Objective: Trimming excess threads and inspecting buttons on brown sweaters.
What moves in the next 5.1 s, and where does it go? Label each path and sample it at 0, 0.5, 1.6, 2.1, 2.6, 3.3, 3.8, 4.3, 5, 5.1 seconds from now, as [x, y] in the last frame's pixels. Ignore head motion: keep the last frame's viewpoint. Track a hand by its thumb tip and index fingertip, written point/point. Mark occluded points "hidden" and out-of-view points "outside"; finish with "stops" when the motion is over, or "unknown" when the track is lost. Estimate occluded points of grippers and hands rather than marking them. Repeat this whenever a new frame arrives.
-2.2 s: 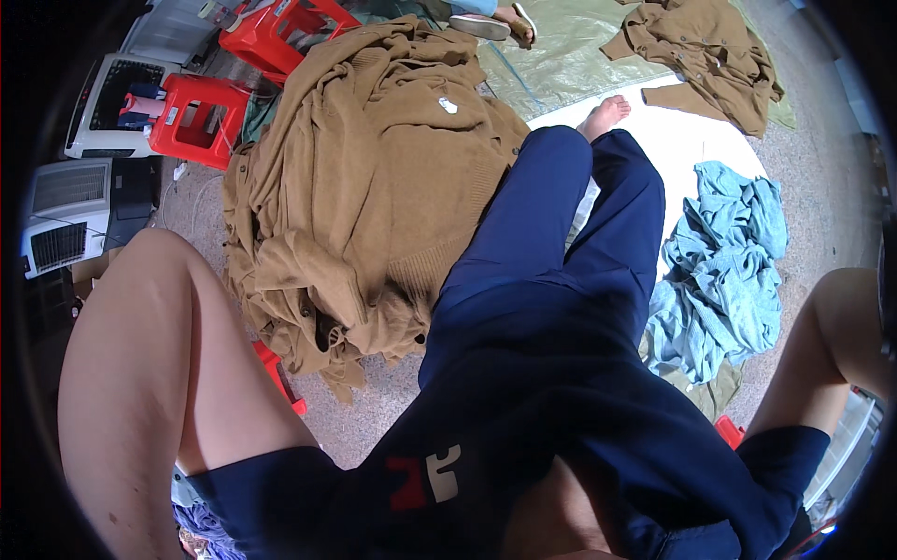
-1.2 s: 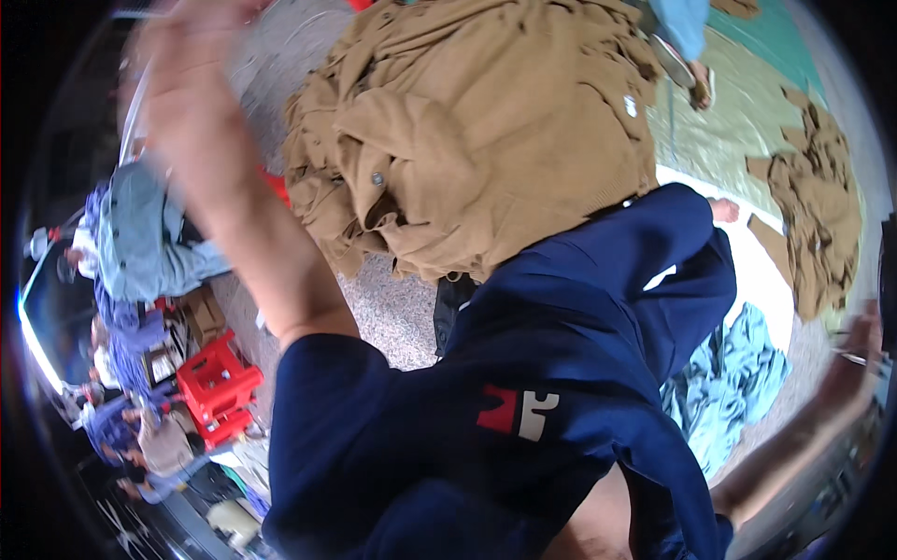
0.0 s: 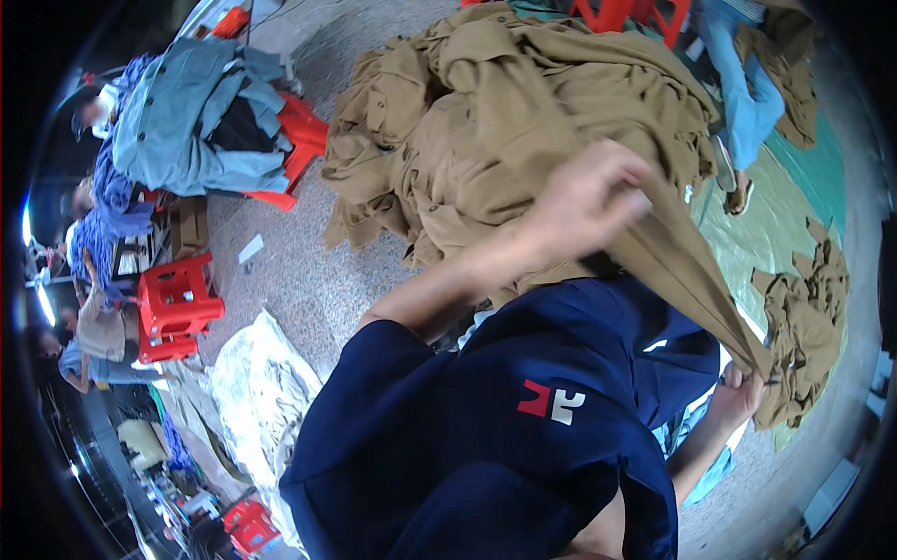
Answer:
black thread snips: [729, 355] [737, 365] hidden hidden [775, 314] hidden hidden [744, 530] [742, 538] [742, 540]
brown buttoned sweater: [575, 161] [574, 167] [543, 162] [517, 154] [568, 162] [859, 388] [817, 309] [716, 312] [637, 305] [651, 289]
left hand: [632, 201]/[636, 176] [423, 229]/[418, 231] [631, 297]/[656, 296] [605, 281]/[614, 281] [484, 154]/[487, 111] unknown
right hand: [757, 367]/[757, 348] [728, 359]/[729, 345] [662, 274]/[676, 238] [617, 236]/[623, 227] [752, 298]/[761, 289] unknown

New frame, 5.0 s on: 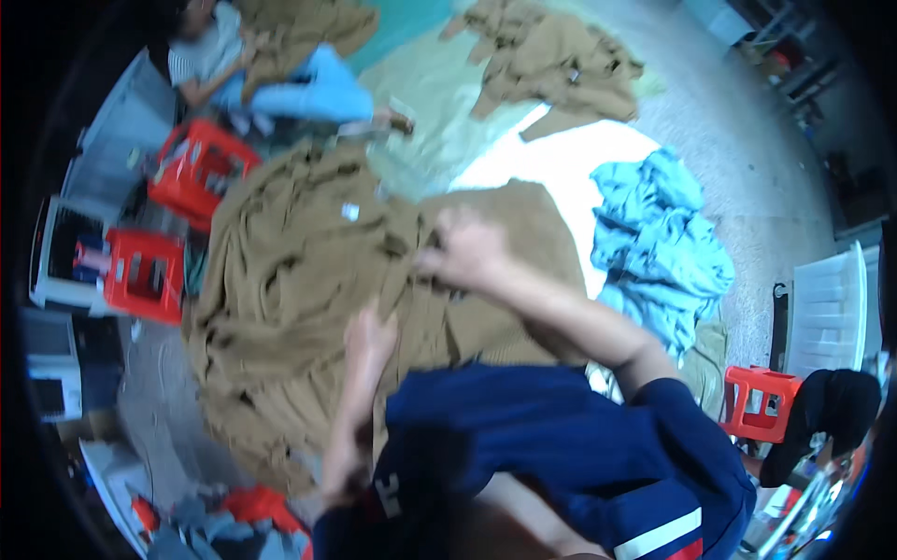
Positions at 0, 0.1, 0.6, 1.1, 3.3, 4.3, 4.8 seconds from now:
black thread snips: [739, 164] [741, 163] [749, 159] [714, 235] hidden [441, 266] [539, 178]
brown buttoned sweater: [442, 301] [431, 280] [330, 253] [433, 250] [340, 377] [406, 322] [425, 311]
left hand: [394, 308]/[372, 288] [370, 315]/[369, 300] [116, 294]/[101, 267] [367, 369]/[368, 352] [176, 243]/[159, 198] [361, 273]/[354, 258] [360, 302]/[357, 299]
right hand: [434, 254]/[450, 223] [425, 264]/[429, 234] [721, 152]/[717, 142] [690, 234]/[691, 221] [649, 103]/[628, 52] [438, 280]/[416, 269] [513, 191]/[502, 180]

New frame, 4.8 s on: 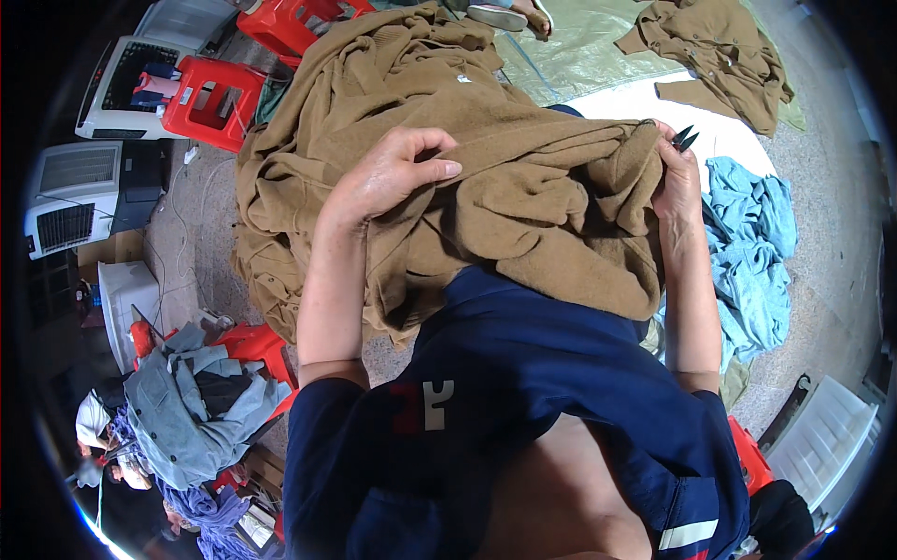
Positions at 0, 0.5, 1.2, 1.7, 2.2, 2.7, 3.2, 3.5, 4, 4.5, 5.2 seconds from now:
black thread snips: [683, 140] [743, 163] [591, 211] [584, 183] [592, 193] [615, 193] [616, 236] [595, 209] [579, 225] [578, 212] [591, 196]
brown buttoned sweater: [519, 210] [543, 201] [538, 174] [548, 193] [549, 187] [542, 193] [545, 192] [540, 201] [527, 188] [533, 170] [538, 159]
left hand: [456, 173]/[452, 169] [430, 136]/[429, 136] [563, 154]/[564, 148] [561, 171]/[552, 148] [547, 179]/[533, 170] [455, 224]/[452, 212] [568, 158]/[561, 155] [545, 168]/[550, 157] [529, 153]/[532, 155] [541, 191]/[538, 159] [540, 199]/[522, 180]
right hand: [653, 137]/[646, 122] [721, 149]/[715, 133] [577, 180]/[574, 161] [566, 171]/[572, 152] [569, 174]/[581, 168] [606, 198]/[609, 183] [588, 199]/[588, 182] [571, 195]/[563, 181] [561, 186]/[560, 168] [552, 188]/[556, 169] [560, 187]/[565, 181]

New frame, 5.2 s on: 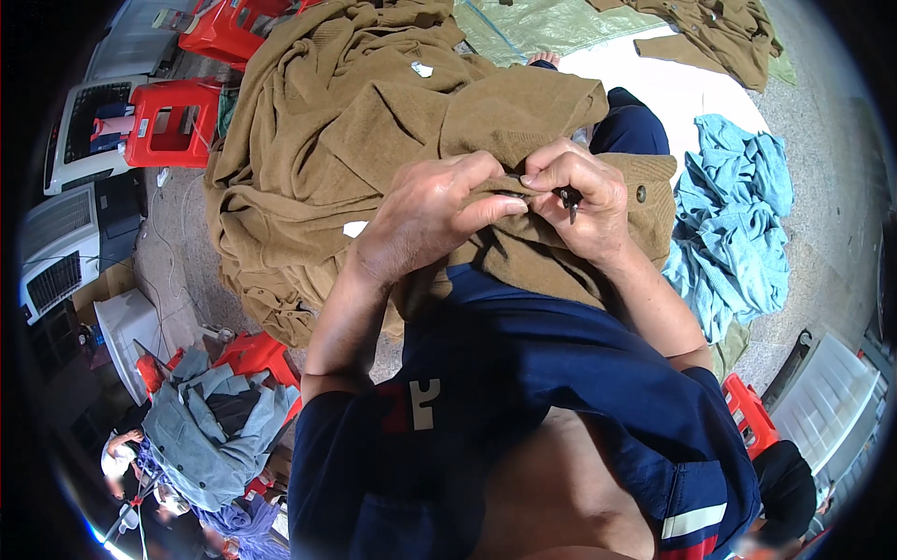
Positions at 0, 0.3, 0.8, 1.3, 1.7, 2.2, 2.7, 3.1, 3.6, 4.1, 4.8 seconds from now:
black thread snips: [568, 199] [572, 189] [599, 189] [637, 245] [559, 252] [543, 233] [531, 210] [552, 190] [593, 194] [593, 188] [565, 252]
brown buttoned sweater: [505, 161] [507, 156] [503, 187] [505, 182] [498, 163] [490, 166] [492, 160] [492, 165] [495, 183] [491, 181] [511, 164]
left hand: [510, 206]/[488, 188] [510, 204]/[479, 202] [415, 227]/[406, 219] [399, 194]/[397, 162] [527, 209]/[516, 169] [489, 177]/[491, 169] [505, 212]/[496, 180] [494, 206]/[476, 194] [435, 207]/[425, 198] [366, 262]/[344, 244] [522, 178]/[527, 163]
right hand: [533, 189]/[537, 185] [537, 182]/[543, 180] [586, 190]/[586, 173] [592, 217]/[608, 203] [529, 211]/[547, 204] [517, 199]/[510, 188] [503, 200]/[522, 179] [522, 191]/[537, 178] [580, 192]/[579, 180] [577, 185]/[577, 166] [548, 203]/[552, 193]

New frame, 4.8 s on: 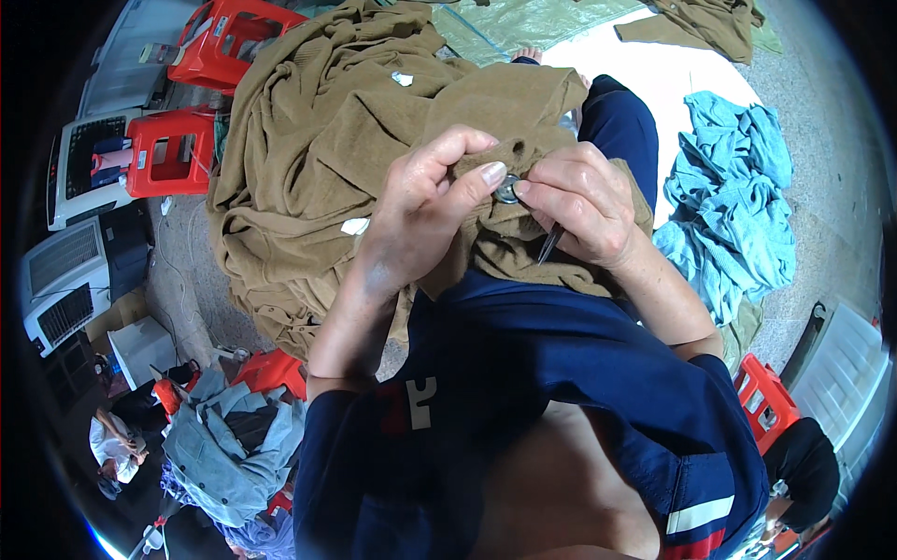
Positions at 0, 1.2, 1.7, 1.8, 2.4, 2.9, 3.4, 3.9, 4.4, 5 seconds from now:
black thread snips: [549, 242] [502, 213] hidden hidden hidden [447, 149] [514, 178] [852, 163] [779, 210] [653, 230]
brown buttoned sweater: [491, 161] [504, 154] [626, 90] [622, 18] outside stops
brown buttoned sweater: hidden hidden hidden hidden [304, 219] [328, 207] [347, 215] [366, 195] [441, 200] [511, 187]
left hand: [497, 173]/[502, 158] [454, 198]/[457, 189] [354, 180]/[353, 178] [359, 170]/[358, 167] [345, 217]/[344, 193] [255, 252]/[248, 233] [257, 276]/[251, 279] [323, 175]/[306, 129] [443, 209]/[455, 193] [312, 200]/[309, 180]
right hand: [529, 195]/[528, 184] [486, 203]/[484, 178] outside outside outside [463, 151]/[453, 137] [500, 165]/[497, 160] [821, 127]/[830, 111] [765, 202]/[765, 194] [650, 231]/[661, 207]

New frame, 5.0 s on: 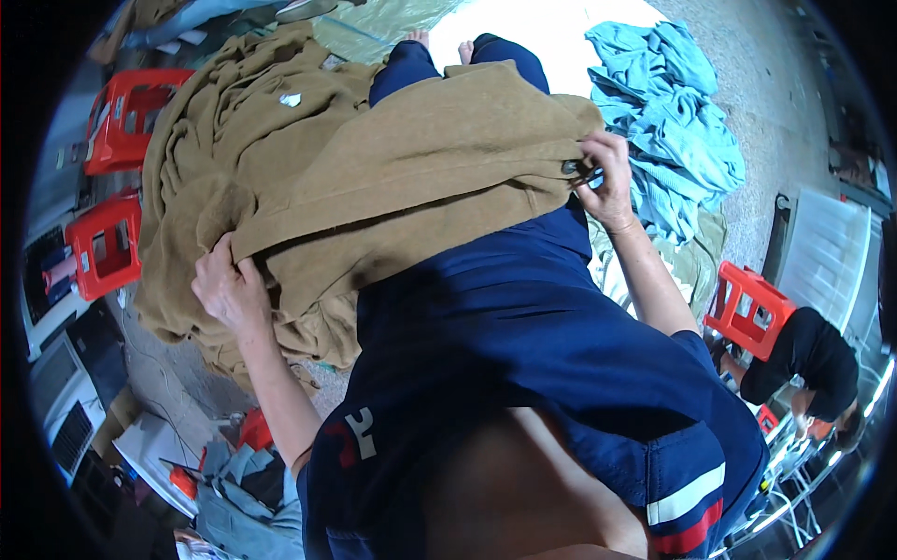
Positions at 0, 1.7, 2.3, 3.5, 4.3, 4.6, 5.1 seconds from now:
black thread snips: [583, 172] [701, 100] [686, 106] hidden [498, 220] [462, 177] [476, 177]
brown buttoned sweater: [413, 175] [432, 186] [452, 156] [415, 156] [387, 173] stops
left hand: [237, 250]/[229, 232] [345, 199]/[346, 199] [395, 110]/[377, 92] [229, 202]/[215, 175] [440, 187]/[432, 164] [432, 185]/[414, 153] [419, 175]/[409, 158]
right hand: [580, 173]/[584, 146] [677, 90]/[667, 76] [660, 103]/[647, 84] [605, 159]/[600, 138] [461, 180]/[453, 171] [440, 177]/[436, 152] [450, 162]/[446, 146]

